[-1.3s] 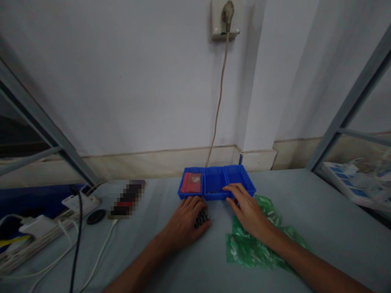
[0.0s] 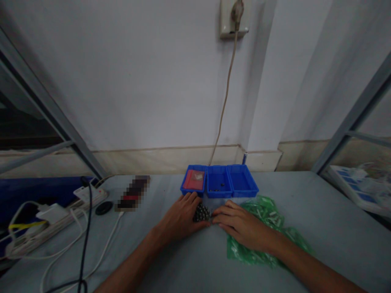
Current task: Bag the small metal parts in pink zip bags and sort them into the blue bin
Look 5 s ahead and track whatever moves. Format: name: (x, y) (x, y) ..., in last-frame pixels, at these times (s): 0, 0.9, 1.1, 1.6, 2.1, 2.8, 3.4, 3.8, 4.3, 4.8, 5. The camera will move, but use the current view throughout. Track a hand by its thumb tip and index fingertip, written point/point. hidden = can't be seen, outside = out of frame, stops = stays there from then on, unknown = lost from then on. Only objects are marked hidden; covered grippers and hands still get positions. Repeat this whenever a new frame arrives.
left hand: (209, 225)/(203, 208) (206, 219)/(204, 211) (206, 219)/(205, 210) (207, 219)/(205, 211) (206, 217)/(205, 210) (206, 218)/(205, 211) (206, 217)/(207, 209) (209, 217)/(210, 205) (206, 217)/(210, 207) stops

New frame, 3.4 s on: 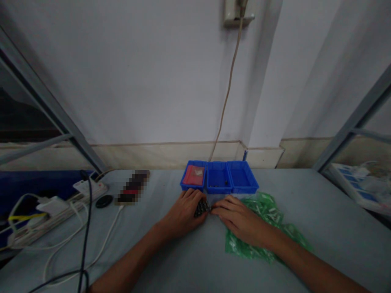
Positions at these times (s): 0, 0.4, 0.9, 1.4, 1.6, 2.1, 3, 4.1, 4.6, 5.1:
left hand: (205, 212)/(207, 205) (208, 212)/(210, 201) (205, 212)/(209, 202) (207, 211)/(210, 202) (206, 213)/(209, 201) (203, 212)/(204, 204) (198, 215)/(202, 203) (198, 215)/(201, 202) (197, 211)/(198, 202) (199, 212)/(198, 201)
right hand: (221, 217)/(207, 215) (220, 216)/(210, 215) (220, 218)/(210, 217) (220, 218)/(211, 217) (220, 217)/(212, 216) (220, 215)/(213, 213) (220, 215)/(214, 213) (223, 208)/(219, 209) stops

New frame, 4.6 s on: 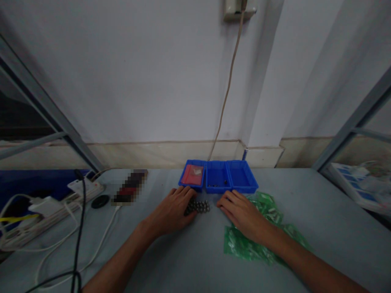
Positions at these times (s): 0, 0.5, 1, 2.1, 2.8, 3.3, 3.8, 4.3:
left hand: (195, 212)/(197, 202) (198, 213)/(196, 201) (192, 216)/(193, 204) (191, 211)/(191, 204) (187, 215)/(191, 205) stops

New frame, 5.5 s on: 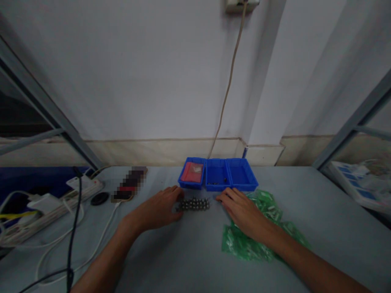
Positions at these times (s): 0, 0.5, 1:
left hand: (180, 213)/(183, 203) (181, 211)/(181, 203) (175, 219)/(174, 213)

